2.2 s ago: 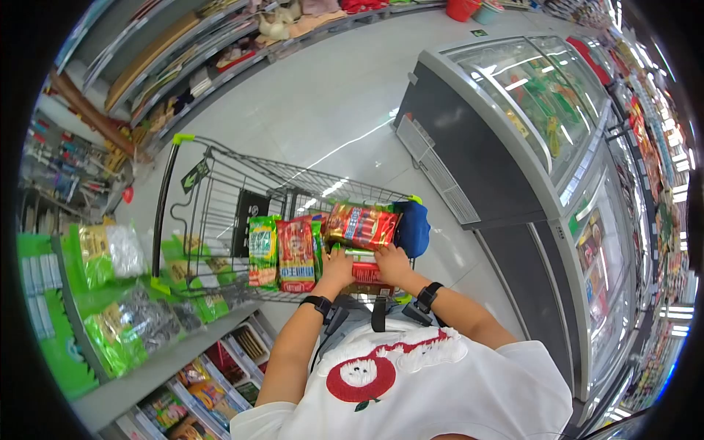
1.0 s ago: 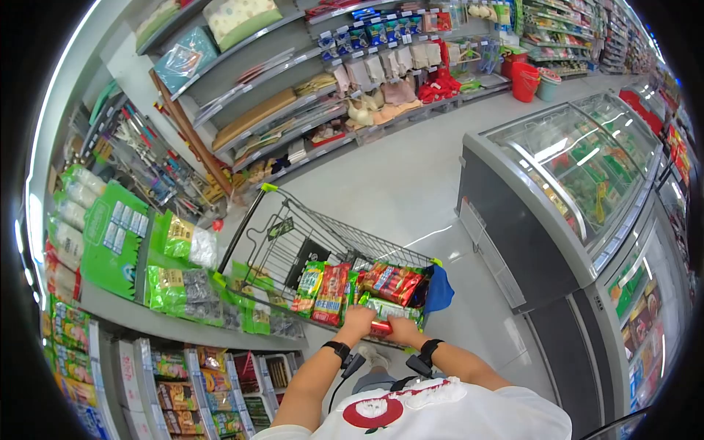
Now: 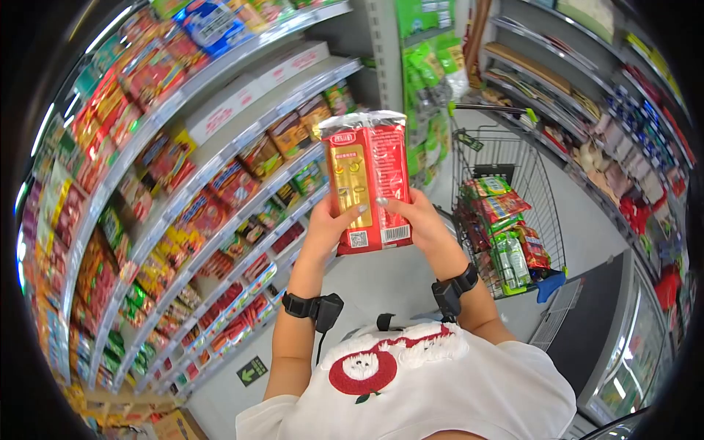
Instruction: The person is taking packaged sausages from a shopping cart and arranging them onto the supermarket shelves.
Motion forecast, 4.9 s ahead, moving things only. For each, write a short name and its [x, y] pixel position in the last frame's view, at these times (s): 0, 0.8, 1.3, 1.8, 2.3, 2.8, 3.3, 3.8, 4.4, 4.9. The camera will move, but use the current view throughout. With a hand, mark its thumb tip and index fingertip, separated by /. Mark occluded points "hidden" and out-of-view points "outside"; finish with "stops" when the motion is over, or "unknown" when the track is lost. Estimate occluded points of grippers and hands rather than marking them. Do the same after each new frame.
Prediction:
red and gold sausage pack: [367, 183] [303, 233] [304, 233] [310, 218] [332, 207] [347, 196] [313, 212] [269, 226] [243, 186] [204, 135]
left hand: [362, 207]/[357, 190] [292, 251]/[294, 238] [301, 251]/[299, 237] [307, 239]/[304, 224] [305, 229]/[325, 215] [316, 214]/[340, 198] [286, 232]/[313, 213] [250, 244]/[274, 244] [212, 206]/[234, 202] [201, 153]/[201, 148]
right hand: [385, 202]/[381, 190] [316, 228]/[310, 226] [317, 229]/[313, 227] [328, 230]/[320, 217] [330, 188]/[309, 197] [345, 172]/[323, 183] [296, 190]/[277, 195] [274, 210]/[252, 216] [243, 169]/[240, 165] [208, 126]/[207, 123]

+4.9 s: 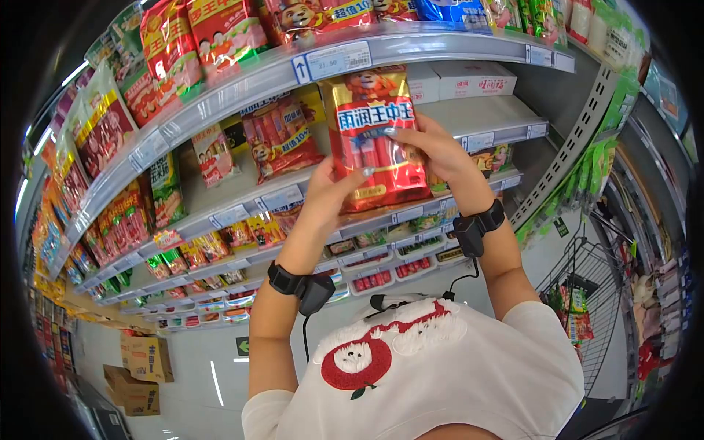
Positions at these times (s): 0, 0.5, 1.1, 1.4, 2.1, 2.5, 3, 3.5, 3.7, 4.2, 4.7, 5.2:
red and gold sausage pack: [375, 139] [364, 106] [357, 111] stops
left hand: [365, 170]/[362, 155] [351, 113]/[348, 109] [345, 116]/[331, 107] [347, 116]/[323, 99] [354, 143]/[329, 111] [425, 307]/[422, 294] [505, 360]/[500, 356] [564, 386]/[567, 379] [568, 383]/[575, 375] [563, 369]/[574, 364] [563, 364]/[569, 365] [573, 365]/[573, 367]
right hand: [394, 132]/[386, 121] [380, 101]/[375, 93] [365, 105]/[370, 96] [363, 105]/[373, 93] [405, 115]/[418, 98] [469, 264]/[472, 257] [531, 352]/[532, 349] [563, 390]/[569, 390] [563, 394]/[571, 392] [558, 394]/[572, 384] [555, 393]/[569, 383] [554, 395]/[562, 388]

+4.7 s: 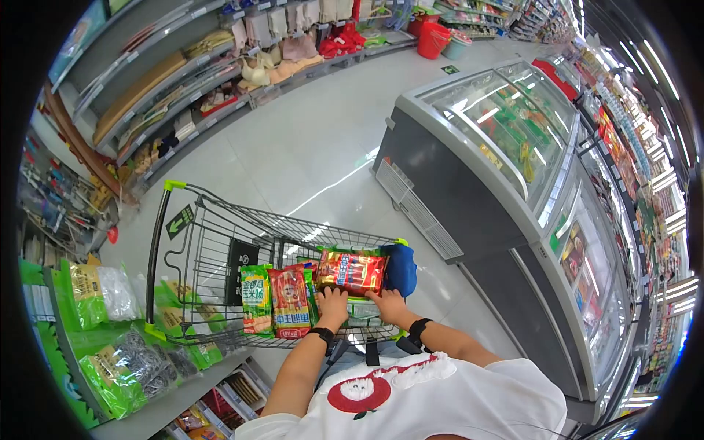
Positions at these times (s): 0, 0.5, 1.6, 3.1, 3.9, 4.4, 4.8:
green corn sausage pack: [362, 308] [360, 307] outside outside outside outside outside
left hand: [342, 311]/[343, 297] [345, 314]/[347, 308] outside outside outside unknown
right hand: [383, 313]/[369, 293] [386, 320]/[376, 305] outside unknown

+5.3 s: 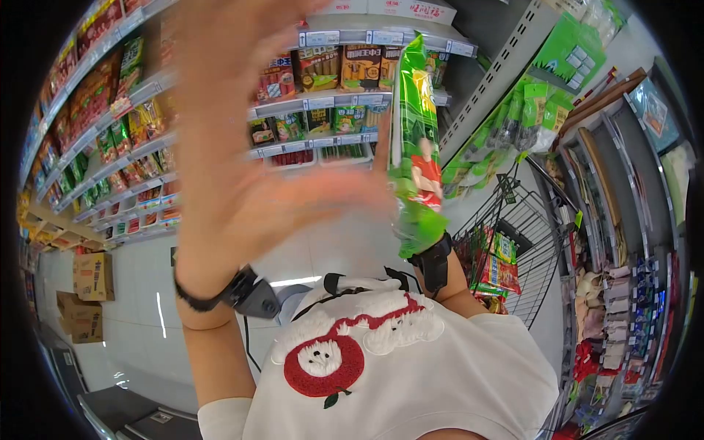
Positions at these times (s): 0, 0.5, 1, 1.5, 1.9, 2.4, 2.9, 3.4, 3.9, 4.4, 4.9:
green corn sausage pack: [416, 148] [390, 177] [395, 182] [382, 178] [386, 158] [369, 161] [361, 158] [333, 155] [305, 148] [295, 163] [324, 142]
left hand: [373, 194]/outside [356, 128]/[328, 89] [371, 131]/[348, 102] [353, 132]/[341, 114] [312, 132]/[332, 132] [349, 212]/[353, 182] [348, 215]/[347, 181] [326, 212]/[325, 176] [284, 203]/[293, 171] [257, 220]/[280, 183] [285, 199]/[310, 162]
right hand: [425, 121]/[399, 107] [389, 162]/[354, 148] [378, 165]/[347, 158] [368, 162]/[340, 157] [393, 137]/[365, 137] [396, 139]/[379, 140] [385, 142]/[372, 143] [352, 165]/[347, 157] [317, 160]/[315, 151] [302, 173]/[308, 163] [333, 149]/[332, 145]

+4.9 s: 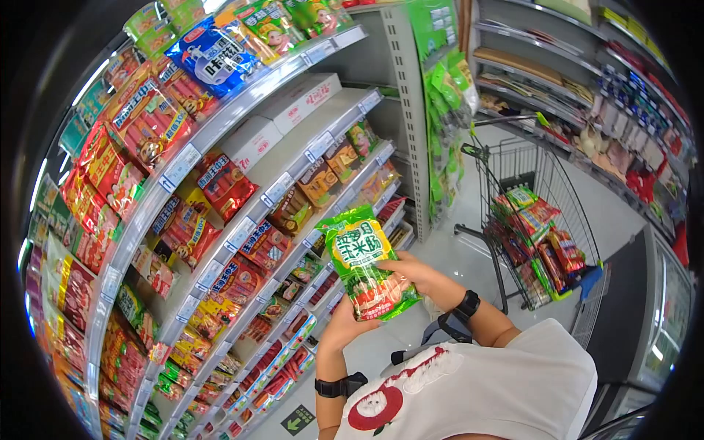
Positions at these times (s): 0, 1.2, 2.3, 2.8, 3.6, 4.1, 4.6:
green corn sausage pack: [367, 265] [345, 152] [312, 173] [282, 200] [227, 268] [211, 298] [205, 349]
left hand: [383, 325]/[371, 286] [353, 207]/[333, 187] [308, 225]/[299, 210] [292, 255]/[268, 245] [276, 312]/[246, 303] [249, 333]/[237, 327] [252, 372]/[247, 367]
right hand: [378, 264]/[371, 261] [335, 145]/[315, 158] [298, 165]/[282, 177] [267, 194]/[251, 207] [224, 244]/[216, 257] [217, 293]/[216, 290] [204, 341]/[204, 339]

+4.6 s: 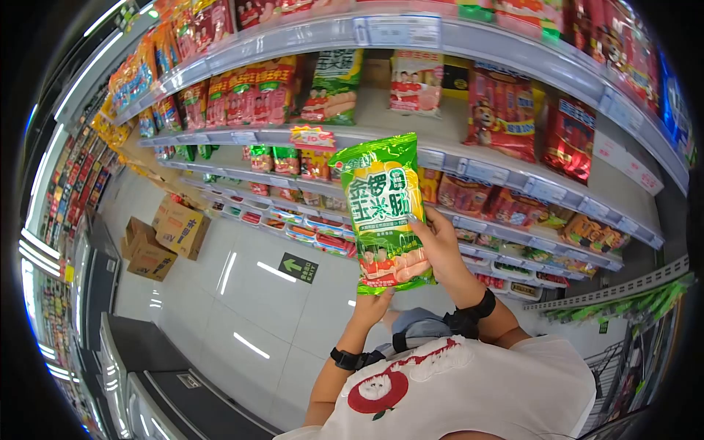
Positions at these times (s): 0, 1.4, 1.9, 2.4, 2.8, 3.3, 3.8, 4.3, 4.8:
green corn sausage pack: [386, 214] [335, 94] [327, 84] [328, 79] [354, 82] [366, 83] [360, 82] [370, 83] [364, 81]
green corn sausage pack: [333, 86] hidden hidden hidden hidden [329, 85] [312, 86] [313, 78] [315, 75]
left hand: [395, 286]/[391, 270] [307, 92]/[317, 92] [300, 72]/[310, 72] [319, 76]/[323, 66] [330, 81]/[335, 75] [339, 88]/[342, 81] [323, 74]/[327, 61] [343, 103]/[355, 58] [345, 105]/[356, 61]
right hand: [410, 221]/[406, 212] [354, 66]/[355, 72] [347, 55]/[352, 56] [333, 57]/[360, 45] [357, 57]/[376, 50] [370, 61]/[387, 47] [365, 56]/[381, 45] [374, 63]/[402, 44] [367, 91]/[391, 56]

